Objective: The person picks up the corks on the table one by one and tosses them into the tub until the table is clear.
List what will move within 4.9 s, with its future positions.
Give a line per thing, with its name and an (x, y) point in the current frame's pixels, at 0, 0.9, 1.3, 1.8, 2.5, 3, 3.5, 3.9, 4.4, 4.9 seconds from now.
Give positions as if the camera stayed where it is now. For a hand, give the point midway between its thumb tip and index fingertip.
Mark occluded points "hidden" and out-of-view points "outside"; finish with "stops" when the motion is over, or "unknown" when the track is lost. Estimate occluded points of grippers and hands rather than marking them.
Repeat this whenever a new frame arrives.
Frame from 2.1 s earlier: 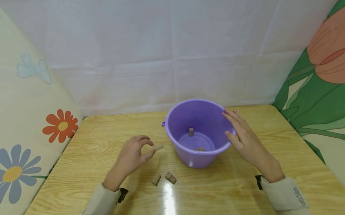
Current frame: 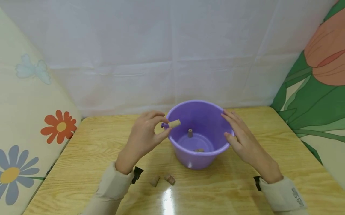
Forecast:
light tan cork: (174, 124) (189, 125) (187, 128) (199, 141) stops
left hand: (170, 127) (185, 129) (187, 129) (185, 128) (170, 128) (161, 134) (158, 141) (156, 150) (156, 160) (156, 170)

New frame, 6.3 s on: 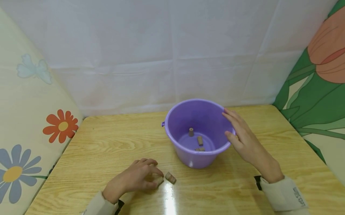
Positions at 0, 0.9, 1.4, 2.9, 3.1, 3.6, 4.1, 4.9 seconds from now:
short tan cork: (158, 180) (157, 173) (156, 156) (157, 126) (161, 122) (174, 123) (183, 124) hidden
left hand: (160, 183) (158, 175) (157, 158) (158, 128) (162, 125) (176, 124) (185, 124) (187, 126)

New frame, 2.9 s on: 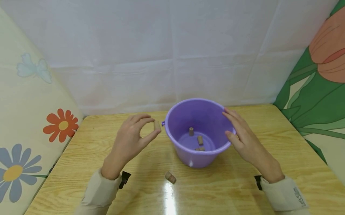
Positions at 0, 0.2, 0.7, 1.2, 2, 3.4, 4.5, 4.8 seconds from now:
short tan cork: (157, 125) (161, 122) (174, 123) (183, 123) hidden (187, 148) stops
left hand: (158, 127) (162, 125) (176, 124) (185, 124) (187, 126) (161, 127) (161, 147) (163, 153)

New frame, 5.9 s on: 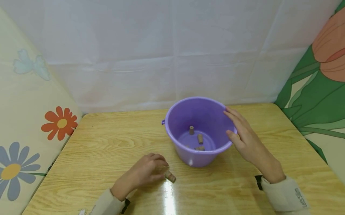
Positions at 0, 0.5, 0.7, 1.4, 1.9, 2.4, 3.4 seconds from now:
banded brown cork: (171, 177) (171, 177) (171, 177) (166, 162) (159, 148) (150, 129) (180, 122)
left hand: (167, 174) (168, 177) (169, 177) (163, 164) (155, 150) (146, 132) (177, 124)

